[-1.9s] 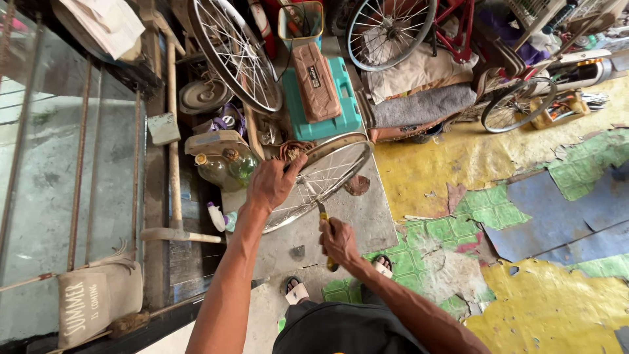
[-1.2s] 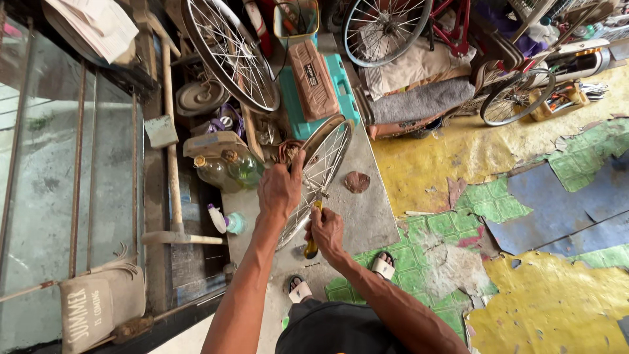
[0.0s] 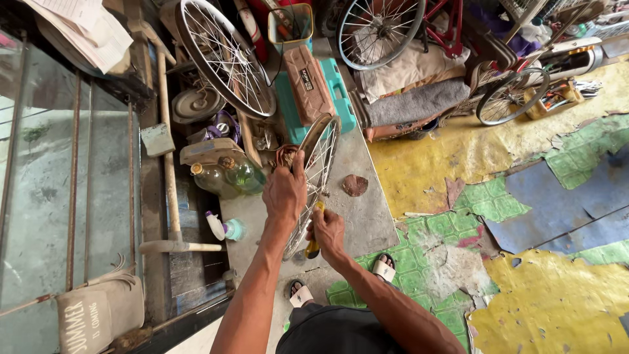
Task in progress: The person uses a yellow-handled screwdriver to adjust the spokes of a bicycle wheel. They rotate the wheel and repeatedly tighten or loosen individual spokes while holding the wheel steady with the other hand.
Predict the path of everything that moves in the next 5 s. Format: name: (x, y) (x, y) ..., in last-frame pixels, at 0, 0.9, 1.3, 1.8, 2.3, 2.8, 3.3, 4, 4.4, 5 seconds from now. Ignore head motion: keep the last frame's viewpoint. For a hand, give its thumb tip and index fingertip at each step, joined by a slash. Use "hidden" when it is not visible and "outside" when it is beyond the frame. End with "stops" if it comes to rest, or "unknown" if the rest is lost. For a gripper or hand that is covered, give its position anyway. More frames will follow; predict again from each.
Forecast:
yellow-handled screwdriver: (316, 225) (342, 202) (336, 214) (330, 211) (334, 211) (334, 209) (331, 225) (330, 235) (328, 237) (328, 228)
left hand: (300, 154)/(297, 191) (305, 149)/(300, 185) (294, 147)/(290, 181) (286, 148)/(279, 184) (287, 151)/(282, 187) (288, 152)/(281, 187) (288, 167)/(273, 198) (293, 181)/(275, 210) (289, 182)/(276, 212) (287, 187)/(286, 204)
right hand: (315, 205)/(310, 219) (328, 196)/(332, 196) (329, 206)/(334, 216) (322, 204)/(330, 211) (324, 206)/(333, 212) (326, 205)/(333, 209) (319, 215)/(325, 227) (321, 221)/(320, 232) (317, 223)/(321, 237) (319, 220)/(323, 232)

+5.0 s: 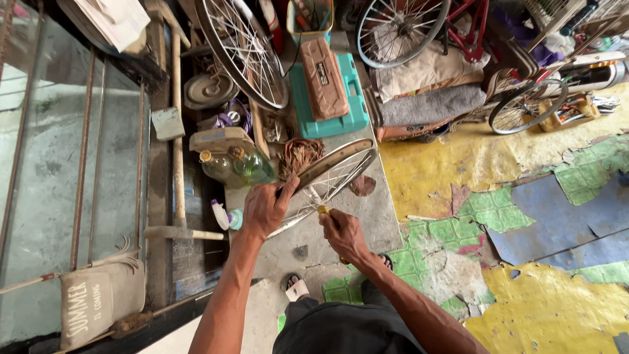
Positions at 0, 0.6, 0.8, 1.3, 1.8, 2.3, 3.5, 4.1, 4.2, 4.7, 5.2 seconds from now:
tireless bicycle wheel with rusty rim: (309, 189) (309, 190) (309, 195) (311, 206) (316, 215) (319, 225) (325, 202) (323, 197) (324, 195) (322, 186) (324, 185)
yellow-handled screwdriver: (331, 226) (321, 227) (318, 230) (322, 241) (331, 250) hidden (335, 227) (332, 229) (331, 229) (328, 230) (352, 215)
left hand: (295, 182)/(292, 199) (287, 186)/(277, 197) (286, 193)/(279, 191) (292, 207)/(282, 204) (297, 221)/(287, 210) (305, 242)/(289, 227) (326, 197)/(310, 208) (327, 187)/(313, 201) (326, 186)/(312, 202) (312, 177)/(301, 195) (347, 178)/(333, 168)
right hand: (323, 217)/(326, 229) (309, 212)/(312, 226) (307, 220)/(312, 235) (309, 227)/(315, 241) (316, 234)/(318, 244) (328, 243)/(328, 243) (327, 228)/(335, 232) (308, 243)/(314, 250) (298, 245)/(310, 247) (318, 227)/(321, 234) (348, 210)/(355, 218)

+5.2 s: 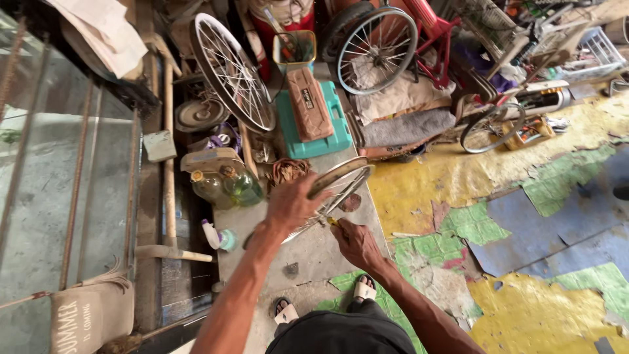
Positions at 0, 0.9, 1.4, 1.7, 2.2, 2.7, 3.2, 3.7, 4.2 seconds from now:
tireless bicycle wheel with rusty rim: (313, 202) (303, 209) (305, 209) (308, 213) (309, 215) (313, 215) (309, 213) stops
yellow-handled screwdriver: (340, 231) (358, 208) (345, 226) (371, 202) (376, 194) (355, 228) (353, 217) (343, 225) (340, 232)
left hand: (333, 194)/(320, 185) (329, 191)/(304, 188) (333, 189)/(311, 184) (341, 193)/(319, 194) (344, 189)/(322, 192) (349, 188)/(328, 192) (341, 185)/(321, 189) (332, 179)/(311, 176) (334, 184)/(313, 188)
right hand: (335, 227)/(342, 234) (353, 202)/(357, 206) (338, 218)/(341, 227) (367, 198)/(370, 205) (370, 192)/(375, 198) (347, 222)/(355, 231) (347, 215)/(348, 214) (336, 222)/(341, 226) (336, 225)/(331, 224)

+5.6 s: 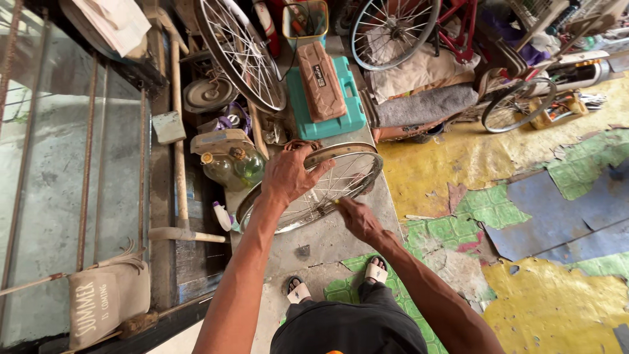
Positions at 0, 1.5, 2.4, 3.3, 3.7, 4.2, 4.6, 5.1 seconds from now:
yellow-handled screwdriver: (344, 207) (349, 197) (366, 173) (350, 191) (341, 201) (337, 208) (343, 203) (353, 171)
left hand: (336, 163)/(312, 151) (323, 163)/(304, 151) (321, 163)/(301, 152) (319, 165)/(304, 156) (319, 165)/(305, 154) (319, 165)/(304, 157) (319, 164)/(304, 154) (329, 162)/(309, 157)
right hand: (335, 206)/(338, 207) (339, 191)/(343, 195) (361, 170)/(359, 161) (343, 184)/(345, 193) (333, 193)/(339, 201) (327, 202)/(334, 206) (335, 199)/(342, 203) (348, 170)/(355, 171)

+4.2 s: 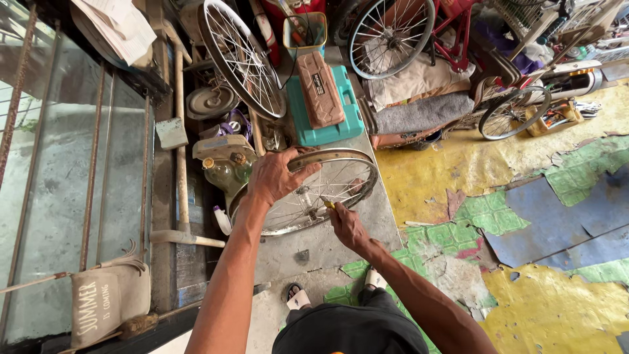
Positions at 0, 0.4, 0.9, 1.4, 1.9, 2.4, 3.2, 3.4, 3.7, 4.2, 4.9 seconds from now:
tireless bicycle wheel with rusty rim: (305, 192) (305, 192) (305, 193) (308, 193) (319, 193) (329, 190) (330, 191) (333, 190) (328, 191) (318, 195) (305, 195)
yellow-handled screwdriver: (336, 213) (342, 208) (351, 176) (349, 203) (356, 205) (366, 186) (367, 175) (368, 179) (355, 205) (347, 208) (340, 209)
left hand: (318, 170)/(304, 163) (318, 169)/(303, 160) (327, 167)/(308, 162) (330, 164)/(310, 165) (349, 154)/(328, 160) (355, 153)/(339, 160) (353, 154)/(337, 162) (349, 153)/(342, 160) (337, 157)/(335, 164) (322, 156)/(318, 165) (294, 158)/(297, 163)
right hand: (326, 207)/(333, 211) (335, 204)/(341, 208) (347, 175)/(354, 176) (341, 197)/(339, 195) (347, 200)/(353, 190) (365, 187)/(369, 187) (364, 175)/(370, 175) (366, 176)/(370, 178) (351, 201)/(353, 206) (342, 201)/(345, 209) (332, 202)/(335, 208)

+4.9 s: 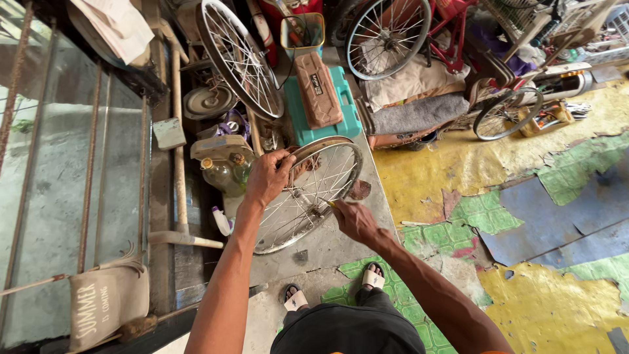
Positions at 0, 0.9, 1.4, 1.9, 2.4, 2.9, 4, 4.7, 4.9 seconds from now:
yellow-handled screwdriver: (338, 209) (309, 211) (302, 210) (302, 207) (304, 222) (314, 239) (329, 231) (343, 208) (341, 209)
left hand: (293, 158)/(295, 163) (284, 171)/(285, 176) (289, 173)/(289, 177) (289, 170)/(288, 174) (287, 169)/(289, 177) (286, 166)/(287, 174) (295, 170)/(293, 179) (294, 167)/(292, 175) (290, 167)/(289, 167)
right hand: (330, 202)/(333, 208) (310, 192)/(302, 205) (308, 192)/(300, 204) (306, 191)/(298, 205) (307, 202)/(300, 212) (313, 219)/(308, 231) (325, 213)/(320, 225) (332, 208)/(337, 203) (331, 207)/(333, 208)

